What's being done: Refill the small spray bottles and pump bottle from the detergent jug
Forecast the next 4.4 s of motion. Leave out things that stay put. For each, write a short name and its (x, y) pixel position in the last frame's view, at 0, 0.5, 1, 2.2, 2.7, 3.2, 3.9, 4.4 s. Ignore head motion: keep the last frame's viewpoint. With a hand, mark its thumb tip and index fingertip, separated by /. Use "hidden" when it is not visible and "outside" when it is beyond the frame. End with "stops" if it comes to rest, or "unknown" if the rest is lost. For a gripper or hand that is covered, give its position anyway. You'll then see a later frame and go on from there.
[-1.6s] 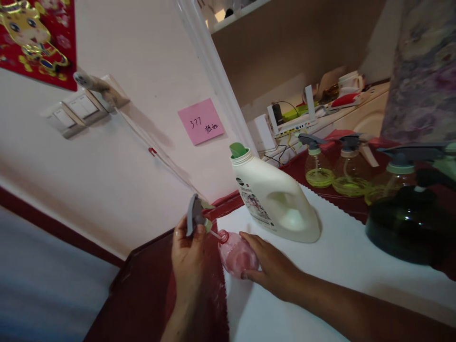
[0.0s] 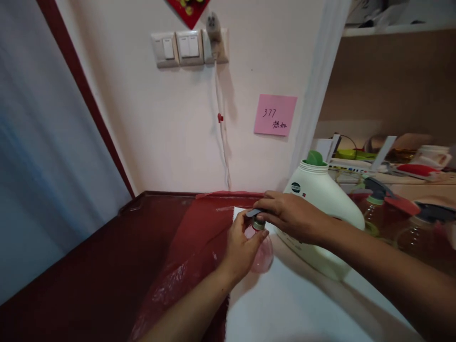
left hand: (266, 230)/(257, 213) (265, 227)/(257, 218) (269, 229)/(256, 216) (270, 235)/(260, 215) (260, 226)/(264, 223) (260, 223)/(260, 217) (260, 222)/(260, 219) (264, 222)/(266, 216)
right hand: (258, 213)/(251, 213) (256, 215)/(252, 215) (256, 214)/(252, 214) (258, 215)/(253, 213) (257, 216)/(254, 216) (253, 216)/(254, 216) (253, 215)/(254, 212) (277, 221)/(266, 200)

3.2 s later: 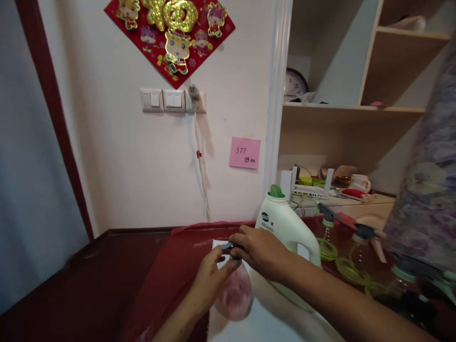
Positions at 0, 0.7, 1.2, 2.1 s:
gray trigger spray head with tube: (229, 250) (231, 250) (239, 249) (239, 244)
left hand: (238, 258)/(239, 252) (239, 257)/(240, 254) (242, 257)/(244, 250) (217, 229)/(213, 222)
right hand: (232, 251)/(233, 250) (232, 250)/(233, 247) (250, 255)/(241, 234) (227, 309)/(241, 260)

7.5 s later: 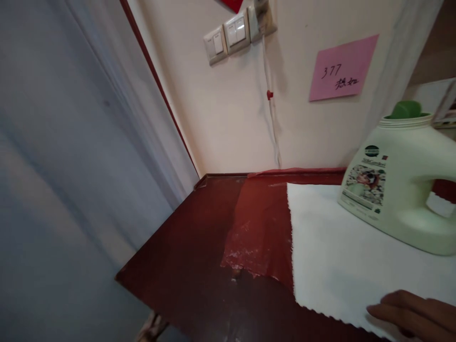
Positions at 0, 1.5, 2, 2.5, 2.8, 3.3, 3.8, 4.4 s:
crumpled gray rag: hidden (338, 269) (338, 258) (280, 233) (279, 239) (255, 191) (263, 184) (289, 187)

